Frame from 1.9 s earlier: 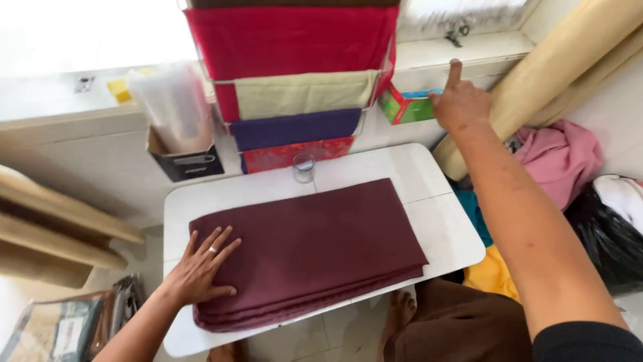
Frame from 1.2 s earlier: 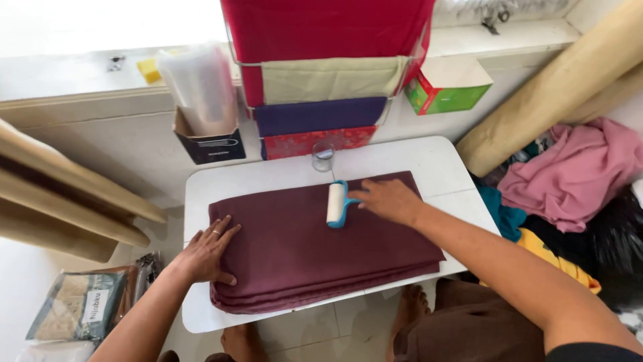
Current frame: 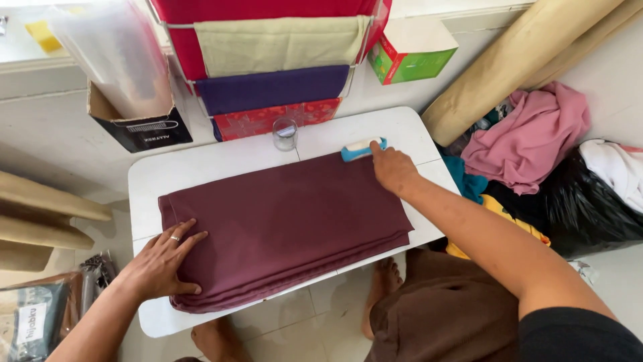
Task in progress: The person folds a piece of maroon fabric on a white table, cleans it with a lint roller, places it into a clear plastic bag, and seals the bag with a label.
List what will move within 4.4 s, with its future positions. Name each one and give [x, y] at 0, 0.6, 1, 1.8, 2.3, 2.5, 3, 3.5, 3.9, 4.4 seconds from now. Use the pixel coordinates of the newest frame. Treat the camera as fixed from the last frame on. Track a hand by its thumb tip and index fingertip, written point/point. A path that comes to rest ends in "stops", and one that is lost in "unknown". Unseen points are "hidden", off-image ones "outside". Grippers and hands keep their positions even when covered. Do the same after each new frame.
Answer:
blue lint roller: [365, 151] [410, 217] [343, 228] [285, 211] [263, 212] [195, 223] [247, 200] [242, 199] [403, 172] [442, 19]
left hand: [197, 293]/[204, 233] [178, 293]/[186, 288] [171, 308]/[190, 300] [190, 281]/[181, 246] [191, 281]/[181, 256] [185, 282]/[166, 259] [184, 276]/[165, 238] [184, 286]/[178, 241] [189, 270]/[188, 240] [207, 222]/[203, 189]
right hand: [381, 163]/[374, 143] [434, 228]/[423, 215] [360, 235]/[350, 225] [302, 220]/[283, 205] [269, 222]/[261, 210] [202, 231]/[190, 224] [249, 203]/[241, 195] [254, 196]/[243, 190] [418, 172]/[414, 164] [467, 39]/[475, 19]

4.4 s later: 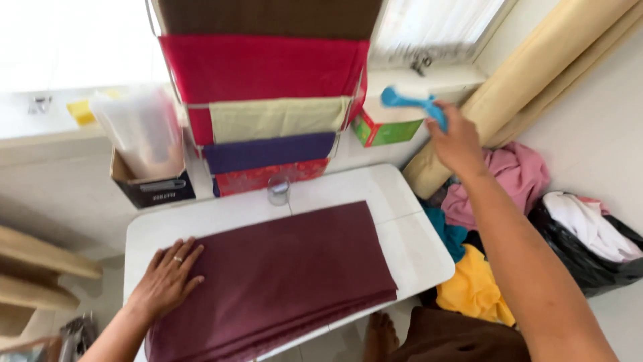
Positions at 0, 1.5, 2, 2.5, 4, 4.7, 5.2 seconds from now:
maroon fabric: [273, 279] [287, 282] [290, 266] [287, 276] [278, 284] stops
blue lint roller: [410, 101] [405, 126] [405, 126] [405, 126] [392, 120] [311, 264] [394, 219]
left hand: [201, 279]/[200, 246] [180, 263]/[185, 252] [174, 291]/[180, 287] outside/[186, 351] [211, 320]/[218, 289] [210, 333]/[215, 296] [212, 340]/[213, 301]
right hand: [429, 119]/[434, 103] [355, 216]/[350, 209] [380, 217]/[377, 214] [391, 255]/[379, 250] [403, 124]/[404, 105] [330, 261]/[314, 254] [412, 223]/[400, 211]

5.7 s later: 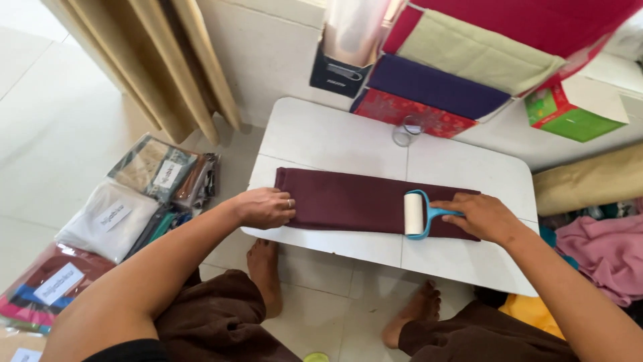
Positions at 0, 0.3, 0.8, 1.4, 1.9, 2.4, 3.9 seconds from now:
maroon fabric: [374, 204] [374, 204] [374, 204] [374, 204] [374, 204] [374, 204] [391, 195]
blue lint roller: [421, 214] [341, 202] [352, 189] [294, 185] [443, 198] [568, 121] [604, 115]
left hand: [291, 219]/[289, 215] [272, 192]/[276, 187] [267, 181]/[270, 173] [280, 189]/[295, 163] [272, 201]/[287, 172] [304, 206]/[326, 174] [312, 166]/[310, 161]
right hand: [445, 217]/[432, 206] [360, 206]/[349, 193] [368, 190]/[359, 178] [310, 186]/[299, 173] [466, 200]/[456, 189] [604, 143]/[604, 121] [483, 195]/[479, 187]

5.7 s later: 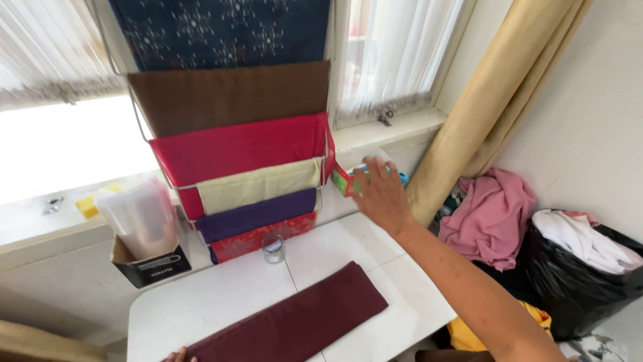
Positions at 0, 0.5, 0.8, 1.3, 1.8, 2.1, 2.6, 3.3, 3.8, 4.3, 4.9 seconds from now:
blue lint roller: [377, 172] [362, 163] [290, 276] [363, 283] [341, 304] [323, 319] outside outside [271, 347] [383, 285] [280, 347]
right hand: [351, 196]/[353, 176] [383, 171]/[382, 152] [319, 267]/[308, 256] [380, 278]/[366, 272] [361, 297]/[346, 289] [337, 312]/[325, 306] [215, 358]/[202, 353] outside [295, 340]/[284, 335] [394, 279]/[383, 272] [295, 342]/[285, 336]

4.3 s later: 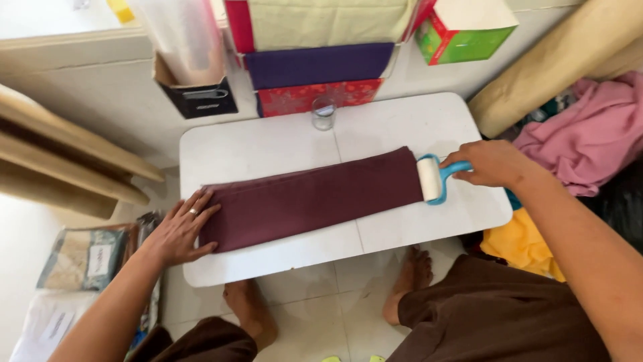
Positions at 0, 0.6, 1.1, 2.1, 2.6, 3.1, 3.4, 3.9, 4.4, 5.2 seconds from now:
blue lint roller: [436, 178] [315, 209] [234, 223] [406, 182] [394, 133] [322, 192] [263, 196] [182, 201] [320, 209] [412, 179]
left hand: [217, 244]/[220, 205] [220, 253]/[221, 211] [218, 247]/[219, 206] [236, 227]/[237, 197] [225, 222]/[214, 186] [205, 226]/[200, 197] [196, 226]/[187, 210] [185, 220]/[185, 213] [216, 238]/[216, 214] [238, 238]/[239, 208]
right hand: [452, 175]/[441, 165] [331, 208]/[322, 200] [257, 221]/[240, 213] [430, 190]/[419, 172] [412, 143]/[403, 130] [350, 189]/[334, 183] [280, 195]/[269, 188] [210, 203]/[191, 195] [348, 206]/[329, 199] [434, 190]/[423, 169]

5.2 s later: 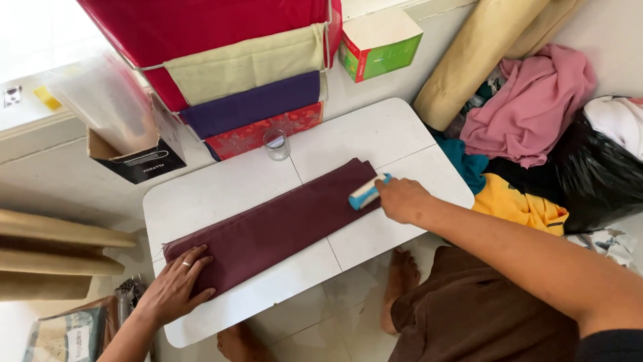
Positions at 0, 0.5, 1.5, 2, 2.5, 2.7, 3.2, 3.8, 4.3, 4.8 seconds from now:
blue lint roller: [370, 192] [339, 158] [178, 264] [248, 229] [232, 265] [189, 285] [230, 264] [380, 100] [380, 24] [392, 43]
left hand: [214, 290]/[210, 259] [197, 288]/[191, 255] [181, 289]/[176, 277] [177, 290]/[174, 277] [174, 275]/[182, 255] [166, 272]/[172, 255] [190, 280]/[189, 257] [194, 261]/[190, 240] [212, 271]/[201, 237] [207, 268]/[203, 247]
right hand: [391, 199]/[378, 181] [363, 169]/[348, 153] [198, 255]/[185, 250] [267, 219]/[252, 216] [252, 258]/[235, 255] [210, 276]/[193, 274] [259, 256]/[237, 252] [416, 103]/[404, 84] [400, 39]/[403, 14] [366, 144]/[382, 126]

